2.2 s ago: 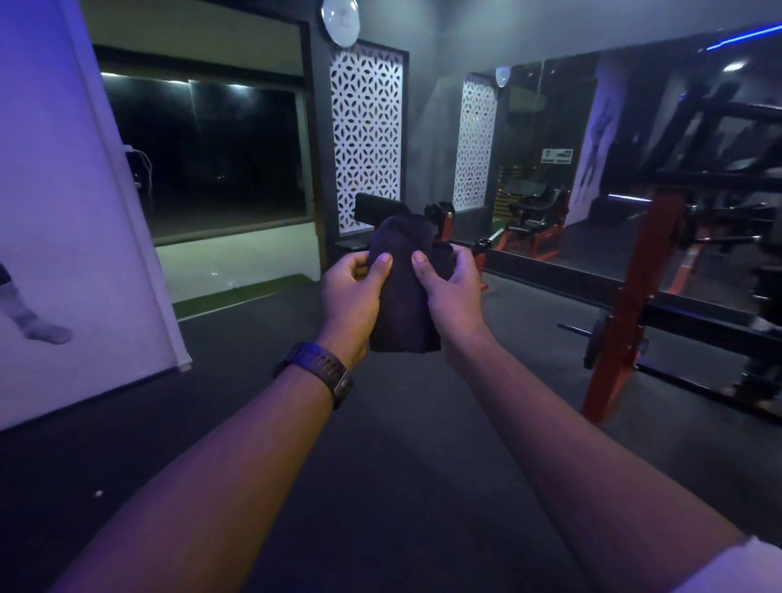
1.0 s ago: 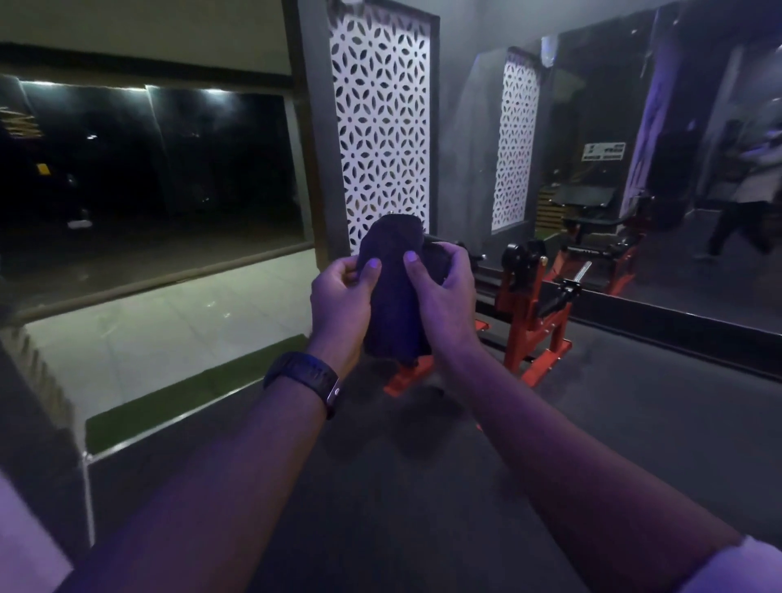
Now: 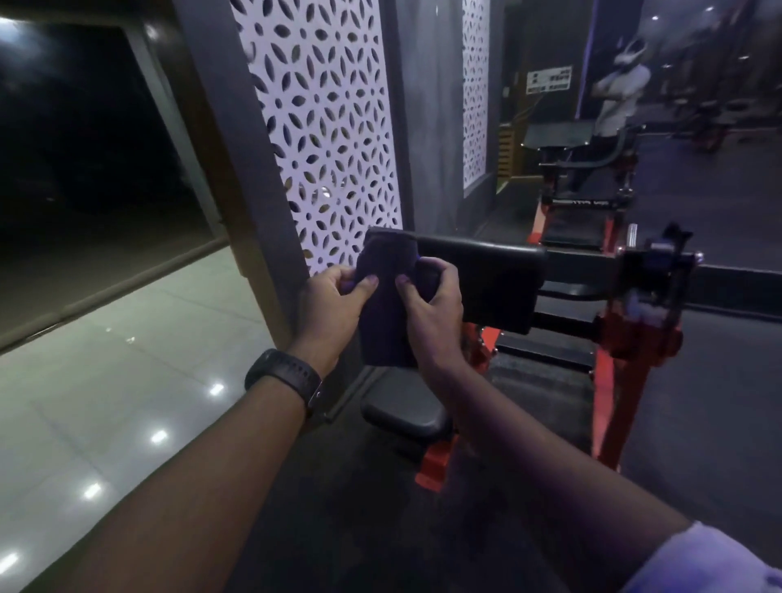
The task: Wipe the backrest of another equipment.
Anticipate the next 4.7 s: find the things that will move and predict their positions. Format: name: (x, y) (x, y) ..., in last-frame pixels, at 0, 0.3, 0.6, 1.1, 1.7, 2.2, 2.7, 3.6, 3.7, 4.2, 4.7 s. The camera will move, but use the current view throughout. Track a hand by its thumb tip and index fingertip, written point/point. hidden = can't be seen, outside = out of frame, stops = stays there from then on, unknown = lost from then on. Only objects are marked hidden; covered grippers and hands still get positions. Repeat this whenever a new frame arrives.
dark folded cloth: (387, 298) (344, 257) (350, 248) (374, 240) (381, 243) (381, 252) (392, 259) (388, 276) (382, 266) (392, 296) (379, 289)
left hand: (367, 276)/(366, 277) (339, 240)/(338, 243) (347, 234)/(349, 234) (365, 232)/(376, 230) (368, 242)/(378, 233) (369, 246)/(384, 234) stops
right hand: (396, 277)/(412, 263) (355, 244)/(366, 235) (359, 238)/(369, 232) (383, 239)/(393, 238) (372, 239)/(388, 242) (375, 250)/(390, 250) (387, 260)/(400, 258) (380, 272)/(393, 273) (374, 270)/(385, 260) (391, 291)/(402, 299) (384, 286)/(393, 298)

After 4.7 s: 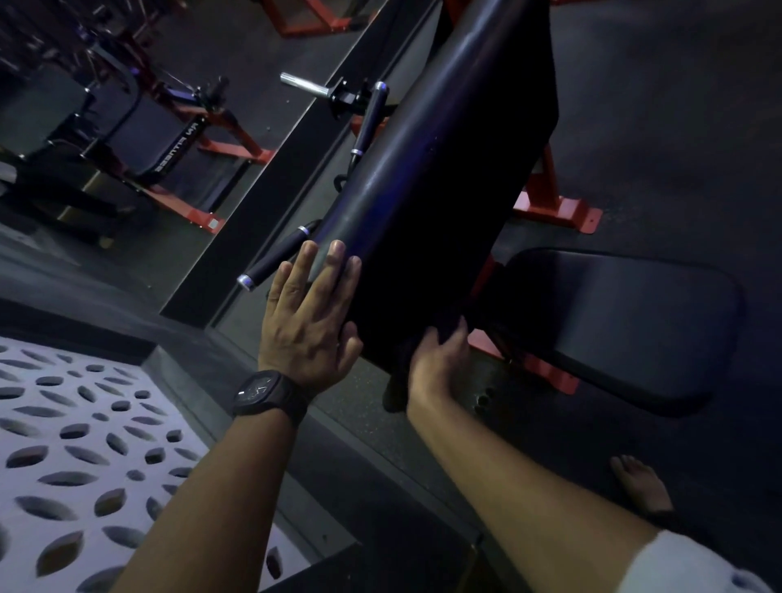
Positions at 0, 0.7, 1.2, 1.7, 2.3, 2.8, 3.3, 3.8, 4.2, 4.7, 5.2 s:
dark folded cloth: (425, 342) (419, 264) (395, 222) (370, 260) (383, 316) (435, 321) (423, 359) (449, 317) (445, 237) (376, 238) (383, 223)
left hand: (348, 310)/(346, 251) (349, 311)/(341, 248) (351, 313)/(334, 246) (353, 314)/(330, 245) (354, 314)/(332, 245) stops
right hand: (432, 324)/(463, 309) (395, 293)/(417, 242) (390, 263)/(396, 206) (381, 300)/(370, 244) (372, 345)/(377, 297) (427, 327)/(453, 292) (440, 325)/(461, 304) (458, 289)/(479, 276) (422, 249)/(445, 217) (382, 262)/(363, 218) (383, 263)/(372, 218)

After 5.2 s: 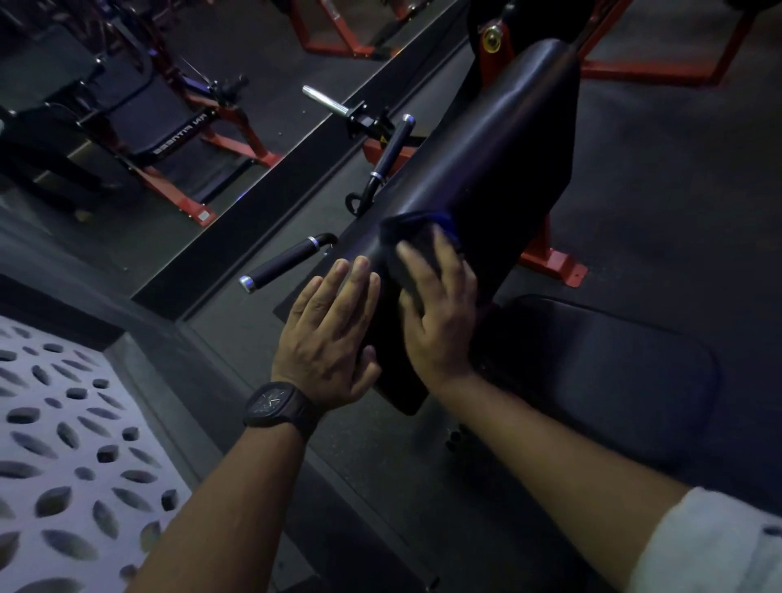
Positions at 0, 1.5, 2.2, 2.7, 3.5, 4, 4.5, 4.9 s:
dark folded cloth: (415, 252) (455, 256) (434, 297) (477, 304) (463, 330) (452, 248) (434, 216) (478, 210)
left hand: (372, 334)/(371, 267) (372, 336)/(371, 269) (373, 334)/(370, 268) (375, 336)/(372, 270) (373, 335)/(372, 271) (372, 334)/(372, 270) (369, 338)/(371, 269) (397, 300)/(392, 219)
right hand: (408, 289)/(406, 245) (423, 290)/(440, 241) (410, 329)/(429, 278) (463, 303)/(492, 277) (462, 322)/(486, 298) (440, 267)/(459, 231) (453, 240)/(454, 196) (454, 239)/(466, 195)

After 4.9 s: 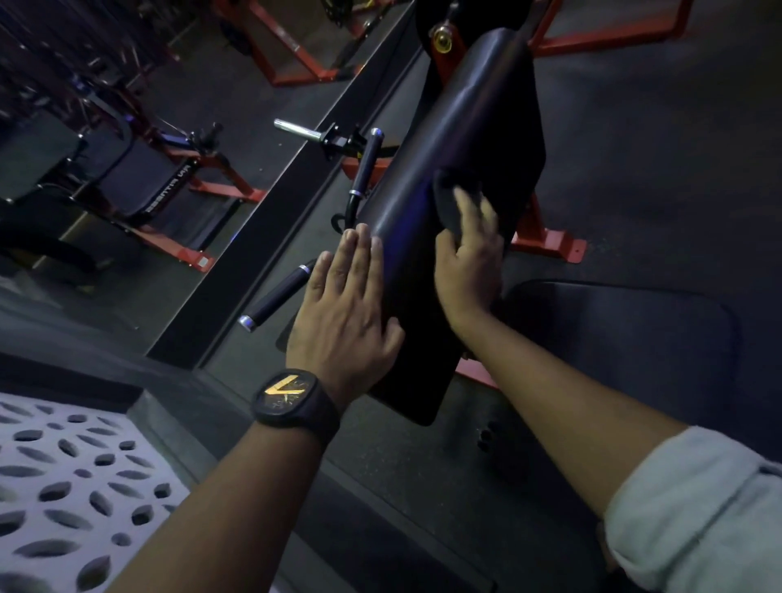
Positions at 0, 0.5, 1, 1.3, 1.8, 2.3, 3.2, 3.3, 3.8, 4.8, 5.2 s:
dark folded cloth: (453, 210) (458, 238) (450, 258) (463, 258) (486, 251) (474, 279) (453, 242) (458, 227) (419, 212) (432, 189) (470, 182)
left hand: (389, 315)/(368, 236) (401, 311)/(383, 235) (404, 312)/(395, 241) (405, 319)/(400, 249) (406, 323)/(402, 256) stops
right hand: (436, 243)/(439, 198) (451, 265)/(464, 219) (428, 299)/(439, 254) (446, 285)/(466, 241) (469, 276)/(486, 236) (456, 301)/(470, 258) (440, 269)/(449, 226) (453, 249)/(461, 209) (431, 248)/(412, 210) (450, 211)/(441, 168) (448, 216)/(466, 176)

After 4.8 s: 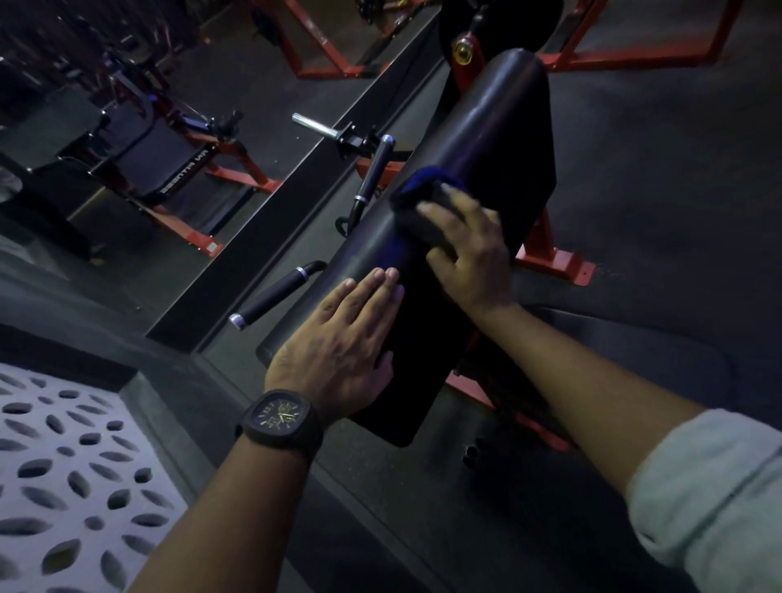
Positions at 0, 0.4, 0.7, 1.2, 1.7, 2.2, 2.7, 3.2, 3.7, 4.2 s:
dark folded cloth: (428, 212) (467, 208) (449, 219) (448, 248) (445, 238) (468, 225) (451, 241) (499, 263) (475, 281) (493, 297)
left hand: (382, 345)/(385, 280) (381, 346)/(385, 283) (382, 346)/(385, 282) (386, 341)/(387, 274) (403, 339)/(403, 264) stops
right hand: (443, 236)/(438, 191) (442, 241)/(464, 201) (439, 252)/(458, 208) (438, 275)/(460, 241) (427, 275)/(442, 228) (460, 260)/(477, 220) (433, 288)/(445, 241) (474, 277)/(497, 245) (460, 304)/(482, 264) (481, 284)/(507, 267)

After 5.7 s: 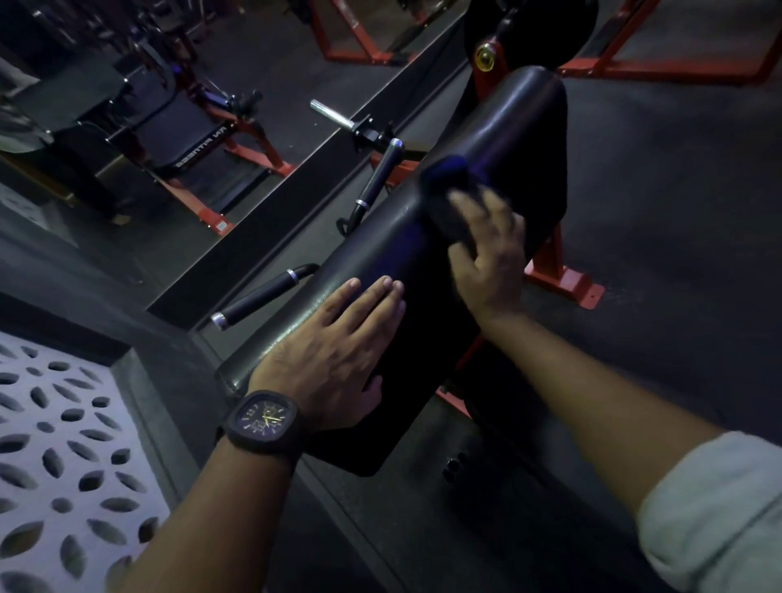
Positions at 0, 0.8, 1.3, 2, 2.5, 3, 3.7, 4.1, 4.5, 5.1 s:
dark folded cloth: (452, 203) (429, 226) (443, 203) (477, 225) (504, 266) (496, 289) (470, 308) (476, 236) (492, 214) (497, 186)
left hand: (372, 373)/(386, 295) (389, 346)/(393, 287) (397, 327)/(408, 259) (405, 330)/(415, 258) (402, 331)/(414, 257) stops
right hand: (457, 239)/(454, 186) (434, 262)/(433, 213) (451, 250)/(440, 201) (467, 263)/(482, 216) (476, 272)/(507, 246) (480, 293)/(511, 268) (450, 305)/(473, 267) (469, 254)/(490, 226) (465, 241)/(486, 205) (472, 222)/(483, 181)

